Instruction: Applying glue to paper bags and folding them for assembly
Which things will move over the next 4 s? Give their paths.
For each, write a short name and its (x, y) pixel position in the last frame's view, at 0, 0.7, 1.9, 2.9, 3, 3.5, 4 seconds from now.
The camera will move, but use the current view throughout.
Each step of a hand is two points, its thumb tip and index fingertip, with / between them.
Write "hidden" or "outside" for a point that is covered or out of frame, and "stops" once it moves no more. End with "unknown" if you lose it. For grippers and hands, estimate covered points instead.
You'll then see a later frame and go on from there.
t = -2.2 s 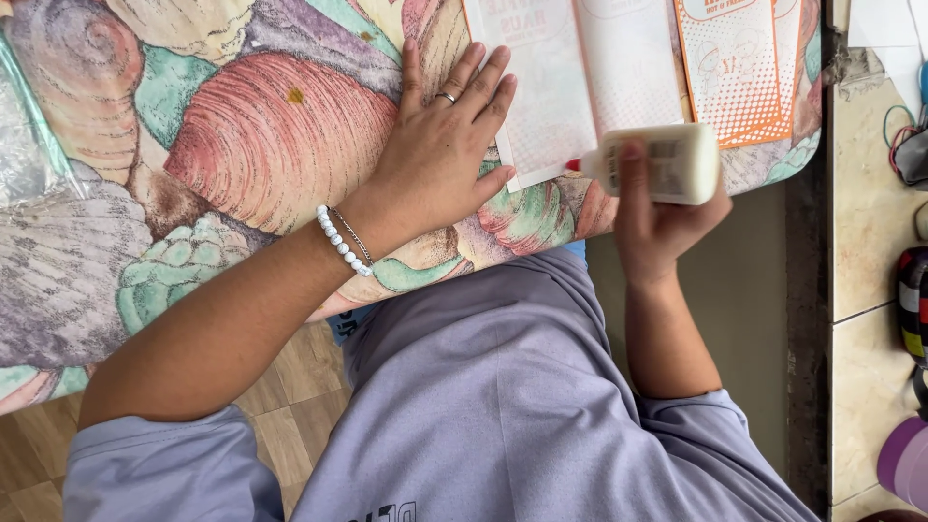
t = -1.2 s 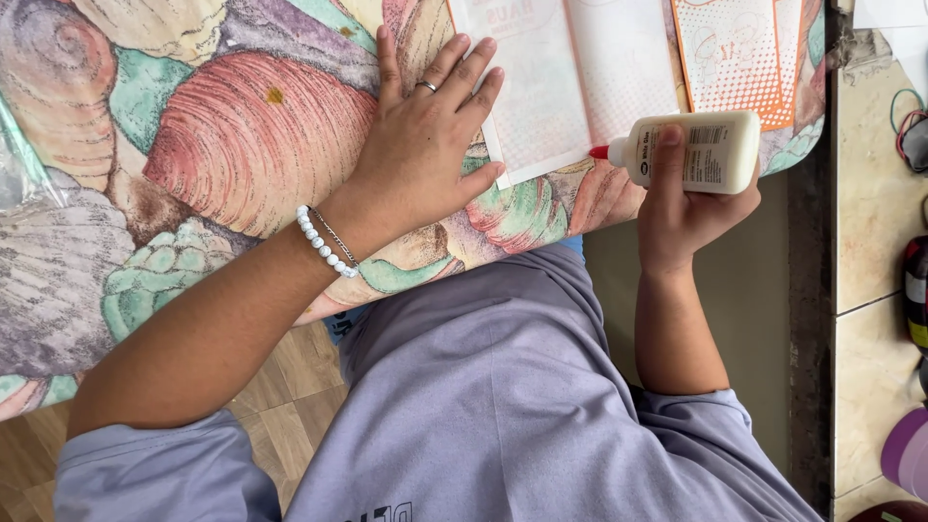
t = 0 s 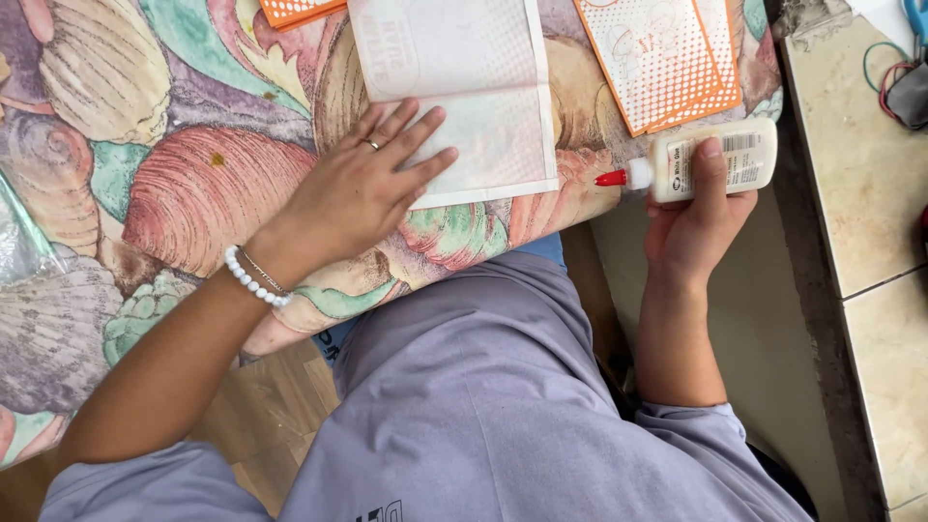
white glue bottle with red tip: (703, 161) (509, 209) (468, 217) (555, 178) (584, 160) (629, 131) (863, 140)
orange and white paper bag: (457, 90) (443, 105) (434, 102) (440, 104) (439, 105) (436, 100) (436, 95)
left hand: (423, 191)/(455, 153) (430, 208)/(437, 161) (432, 217)/(437, 158) (430, 216)/(436, 158) (429, 214)/(435, 158) (432, 214)/(438, 153) (381, 104)/(259, 18)
right hand: (710, 145)/(699, 151) (501, 199)/(529, 188) (486, 204)/(516, 194) (581, 162)/(633, 162) (608, 146)/(666, 144) (660, 110)/(698, 106) (844, 158)/(883, 93)

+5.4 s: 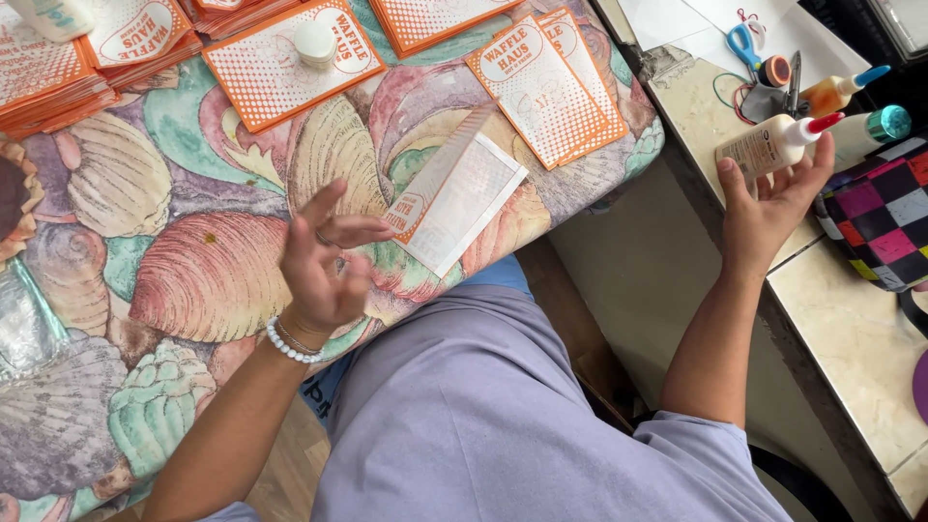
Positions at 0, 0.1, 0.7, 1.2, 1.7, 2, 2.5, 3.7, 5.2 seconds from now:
orange and white paper bag: (454, 193) (454, 193) (461, 197) (432, 180) (426, 225) (433, 242) (437, 261) (395, 251) (463, 226)
left hand: (351, 254)/(301, 221) (329, 230)/(297, 180) (419, 217)/(403, 161) (432, 244)/(420, 228) (386, 209)/(380, 204) (395, 236)/(391, 221) (389, 240)/(392, 231) (300, 240)/(310, 234) (384, 219)/(380, 210)
right hand: (726, 157)/(823, 132) (747, 161)/(846, 143) outside (462, 205)/(540, 79) (430, 225)/(478, 117) (462, 212)/(522, 120) (477, 219)/(549, 133) (453, 245)/(469, 158) (555, 170)/(622, 94)

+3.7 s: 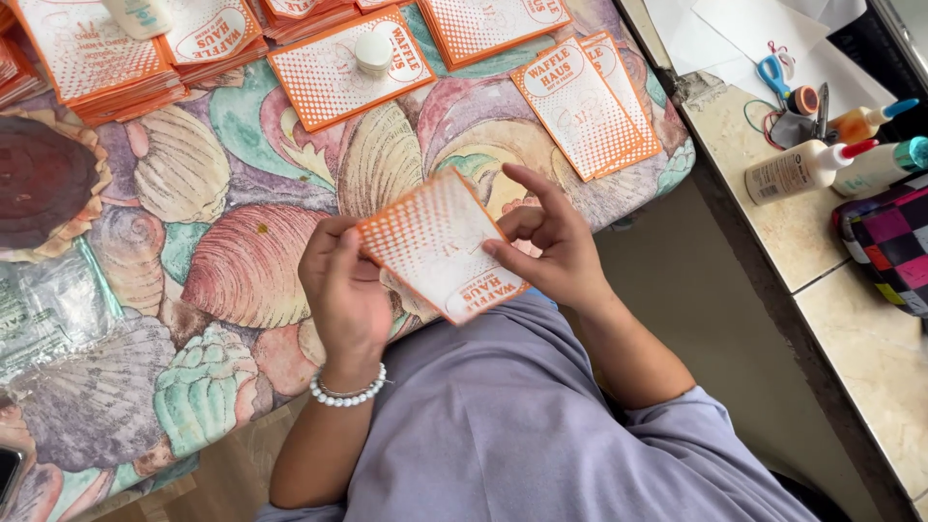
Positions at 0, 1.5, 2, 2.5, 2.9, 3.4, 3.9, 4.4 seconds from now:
orange and white paper bag: (441, 246) (500, 224) (499, 222) (478, 222) (465, 220) (477, 203) (610, 105) (597, 127)
left hand: (349, 233)/(356, 229) (434, 215)/(431, 206) (429, 215)/(430, 205) (438, 209)/(441, 204) (403, 211)/(399, 214) (389, 207)/(381, 204) (546, 78)/(522, 90) (536, 88)/(531, 85)
right hand: (493, 245)/(514, 162) (594, 178)/(665, 108) (592, 175)/(658, 108) (450, 214)/(449, 197) (520, 186)/(522, 187) (493, 245)/(503, 188) (601, 93)/(653, 41) (594, 96)/(636, 49)

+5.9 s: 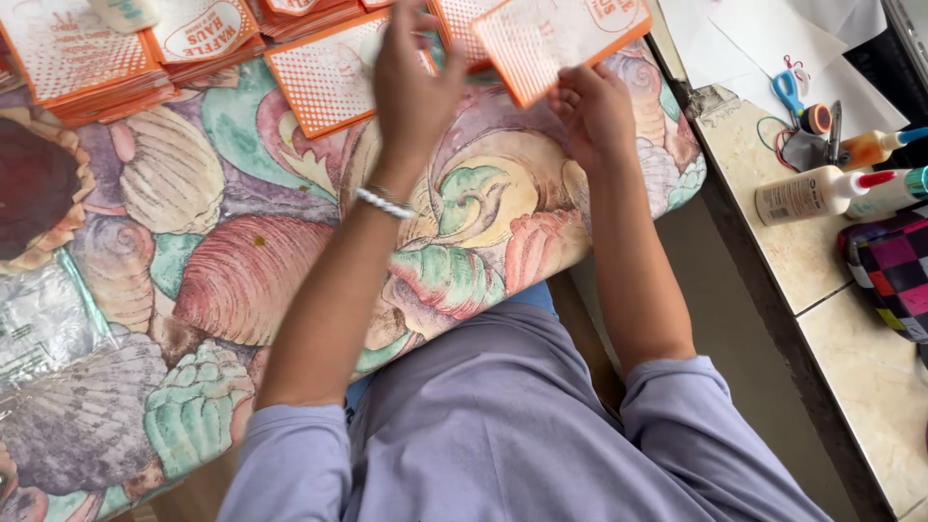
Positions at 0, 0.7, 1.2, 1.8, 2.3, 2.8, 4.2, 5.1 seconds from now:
orange and white paper bag: (560, 32) (497, 20) (487, 33) stops
pair of orange and white paper bags: (557, 38) (516, 24) (507, 30) (507, 30) hidden hidden hidden hidden
small stack of orange and white paper bags: (342, 73) (360, 74) (363, 73) (367, 103) (339, 81) (315, 89) (330, 82) (320, 93)
small white round jar: (382, 58) (382, 58) (382, 58) (385, 68) (467, 30) hidden (488, 25) (488, 25)
left hand: (460, 50)/(431, 9) (369, 143)/(280, 34) (364, 142)/(281, 51) (341, 113)/(306, 90) (253, 75)/(264, 68) (264, 93)/(206, 62) (318, 108)/(278, 67) (268, 82)/(268, 77)
right hand: (560, 77)/(570, 77) (518, 39)/(523, 45) (501, 42)/(516, 52) (387, 91)/(391, 55) outside/(451, 13) (417, 60)/(421, 42) (349, 87)/(383, 11) (321, 128)/(318, 121)

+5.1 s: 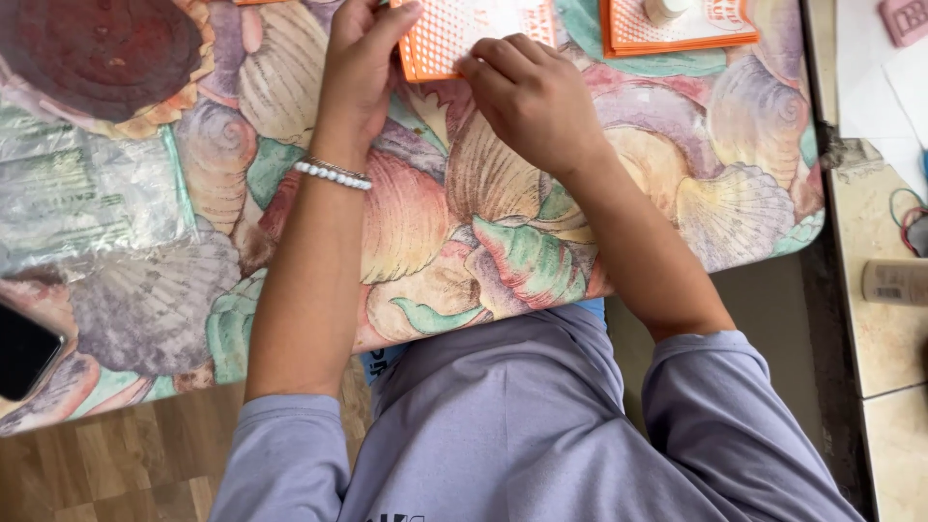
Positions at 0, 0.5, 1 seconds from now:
small stack of orange and white paper bags: (471, 32) (495, 94) (507, 99)
left hand: (419, 5)/outside (464, 52)/(468, 13) (454, 59)/(469, 11)
right hand: (463, 71)/(462, 63) (493, 49)/(513, 37) (492, 60)/(592, 50)

